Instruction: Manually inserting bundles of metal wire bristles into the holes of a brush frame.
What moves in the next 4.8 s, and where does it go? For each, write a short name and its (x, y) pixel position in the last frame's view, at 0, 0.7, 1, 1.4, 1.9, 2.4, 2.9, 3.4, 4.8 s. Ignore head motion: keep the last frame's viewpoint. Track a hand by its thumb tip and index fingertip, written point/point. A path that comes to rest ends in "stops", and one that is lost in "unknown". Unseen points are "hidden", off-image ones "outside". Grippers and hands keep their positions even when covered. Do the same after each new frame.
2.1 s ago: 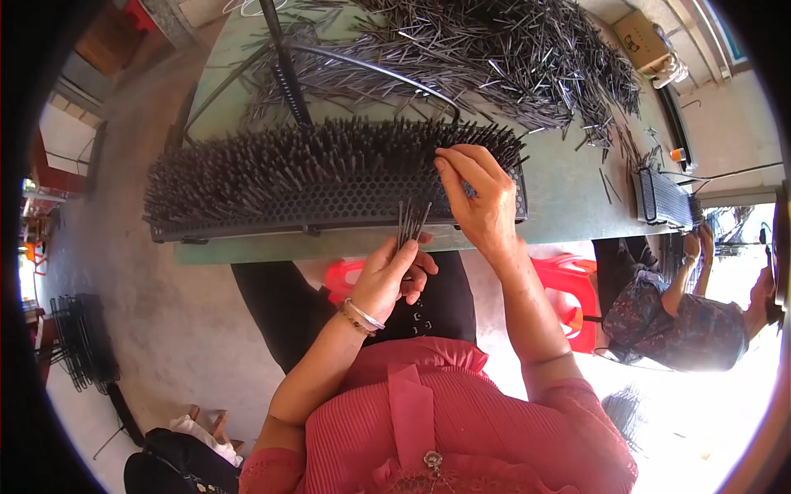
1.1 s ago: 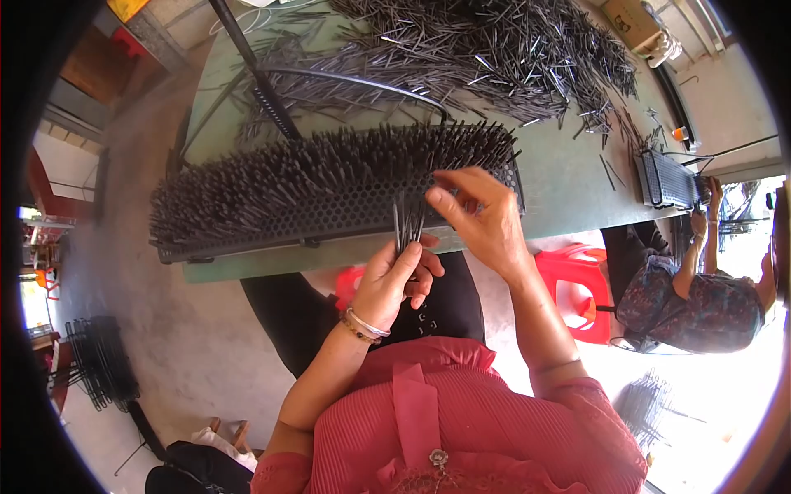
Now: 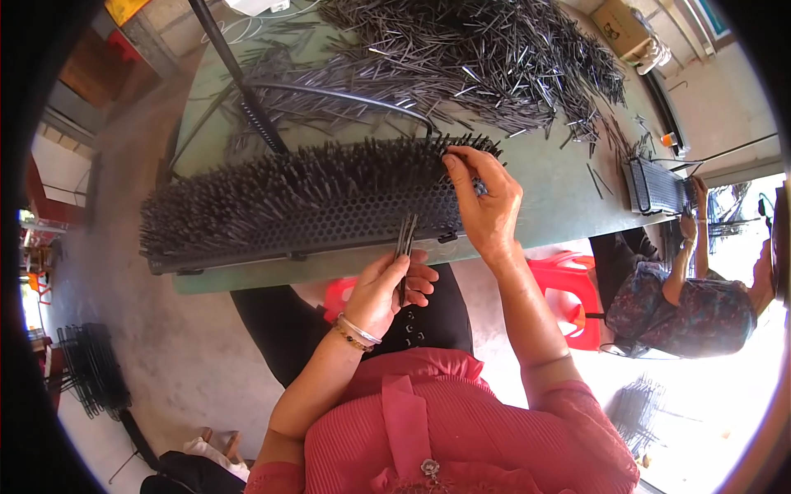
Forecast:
small bundle of dark wire bristles: (405, 241) (409, 242) (409, 236) (406, 232) (409, 234) (451, 243) (449, 241) hidden (445, 250)
left hand: (403, 256)/(424, 255) (407, 255)/(426, 256) (408, 252)/(426, 254) (403, 249)/(424, 251) (406, 252)/(426, 256) (449, 265)/(461, 265) (438, 271)/(449, 277) unknown
right hand: (451, 162)/(456, 149) (436, 176)/(438, 162) (444, 173)/(444, 159) (435, 175)/(438, 162) (430, 213)/(436, 194) (464, 224)/(451, 224) (485, 170)/(474, 164) (464, 167)/(463, 155) (459, 177)/(458, 161)

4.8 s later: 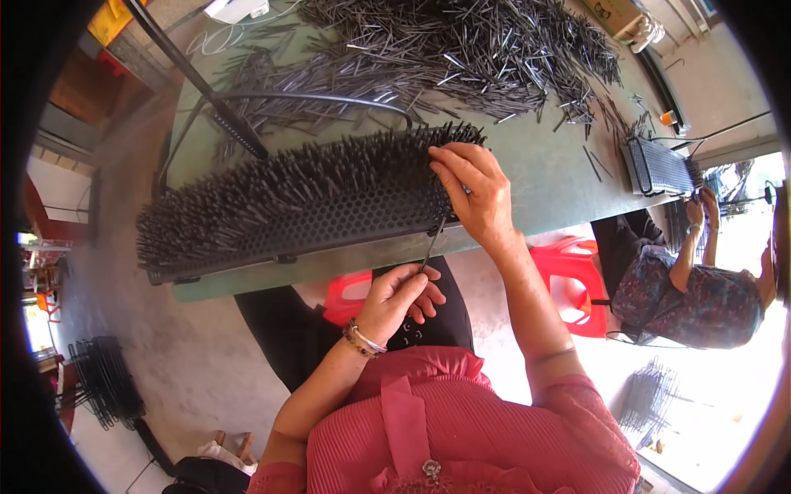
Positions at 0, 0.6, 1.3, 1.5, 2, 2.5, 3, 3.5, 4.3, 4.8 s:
right hand: (439, 169)/(437, 153) (444, 166)/(447, 152) (474, 160)/(482, 134) (465, 160)/(473, 135) (458, 167)/(462, 150) (511, 164)/(508, 156) (520, 164)/(520, 159) (515, 173)/(514, 170) (512, 180)/(512, 174) (512, 182)/(513, 177)

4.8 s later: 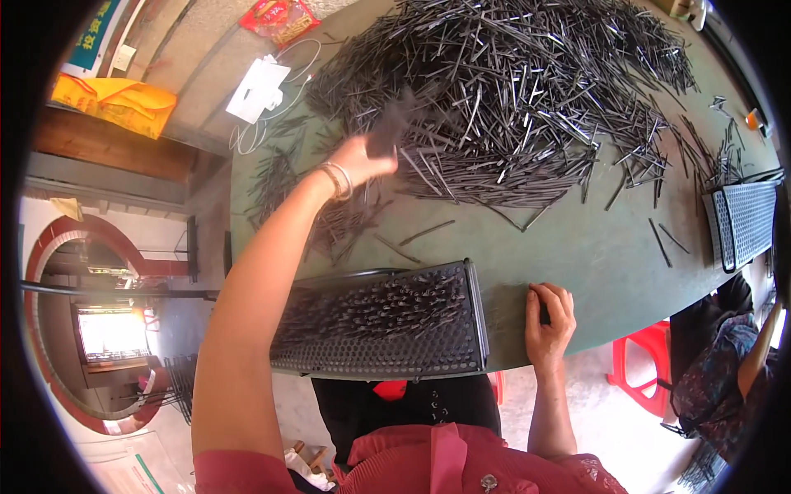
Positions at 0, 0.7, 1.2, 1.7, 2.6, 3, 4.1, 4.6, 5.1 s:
large bundle of dark wire bristles: (388, 128) (375, 99) (367, 78) (461, 116) (466, 100) (454, 122) (329, 391) (363, 399) (379, 402)
left hand: (395, 165)/(393, 157) (407, 103)/(389, 101) (353, 49)/(353, 61) (491, 97)/(468, 88) (509, 122)/(459, 80) (486, 130)/(465, 97) (348, 407)/(354, 395) (378, 415)/(385, 400) (396, 417)/(403, 406)
right hand: (536, 294)/(537, 289) (533, 296)/(534, 289) (539, 293)/(540, 284) (563, 142)/(532, 121) (518, 131)/(492, 112) (500, 136)/(480, 121) (349, 371)/(353, 337) (371, 387)/(373, 372) (397, 402)/(399, 383)

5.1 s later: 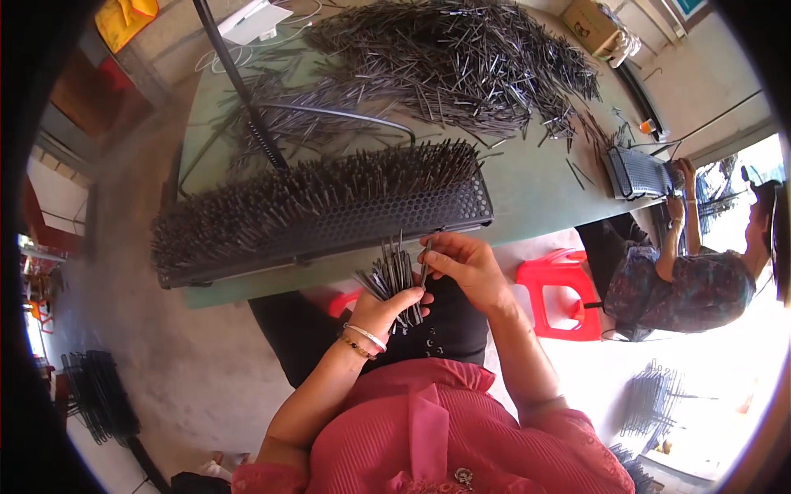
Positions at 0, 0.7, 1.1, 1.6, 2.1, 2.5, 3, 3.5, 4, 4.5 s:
large bundle of dark wire bristles: (394, 280) (397, 269) (397, 259) (402, 262) (401, 265) (403, 267) (406, 265) (411, 264) (430, 269) (432, 255)
left hand: (419, 289)/(420, 280) (421, 276)/(418, 267) (418, 262)/(416, 253) (424, 267)/(424, 260) (420, 273)/(425, 261) (424, 277)/(427, 262) (423, 273)/(423, 260) (433, 274)/(436, 263) (450, 286)/(449, 270) (453, 263)/(455, 257)
right hand: (431, 255)/(424, 243) (435, 249)/(428, 236) (474, 207)/(467, 204) (476, 164)/(473, 158) (469, 173)/(469, 160) (464, 178)/(463, 162) (465, 177)/(459, 162) (447, 206)/(447, 191) (447, 226)/(443, 226) (501, 175)/(492, 169)

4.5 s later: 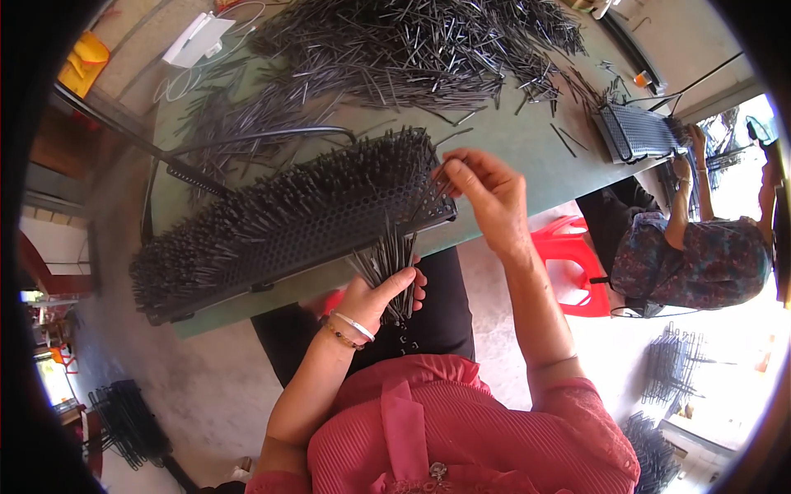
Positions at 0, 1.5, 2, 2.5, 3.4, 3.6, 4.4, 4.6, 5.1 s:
right hand: (453, 165)/(444, 158) (429, 166)/(430, 154) (428, 161)/(430, 153) (425, 166)/(427, 157) (424, 163)/(427, 155) (421, 165)/(424, 157) (431, 159)/(427, 145) stops

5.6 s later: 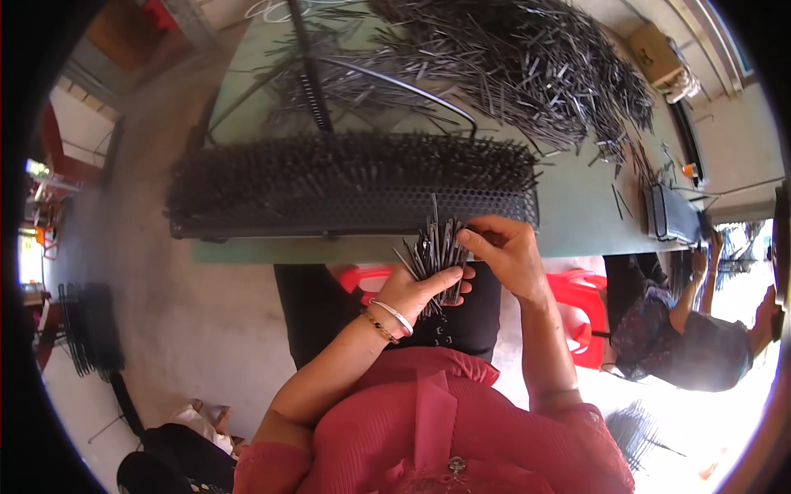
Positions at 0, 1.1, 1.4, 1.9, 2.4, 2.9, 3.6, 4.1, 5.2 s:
large bundle of dark wire bristles: (435, 256) (391, 261) (389, 258) (386, 260) (389, 262) (387, 260) (391, 263) (387, 249) (392, 256)
left hand: (457, 269)/(462, 258) (414, 274)/(422, 267) (407, 272)/(420, 268) (407, 270)/(416, 267) (410, 274)/(418, 268) (411, 273)/(417, 265) (416, 275)/(424, 268) (409, 263)/(417, 253) (413, 267)/(422, 261)
right hand: (466, 236)/(466, 231) (388, 152)/(389, 138) (394, 152)/(395, 138) (382, 166)/(385, 148) (375, 176)/(373, 160) (381, 177)/(381, 160) (380, 178)/(378, 159) (417, 220)/(419, 206) (410, 152)/(414, 138)

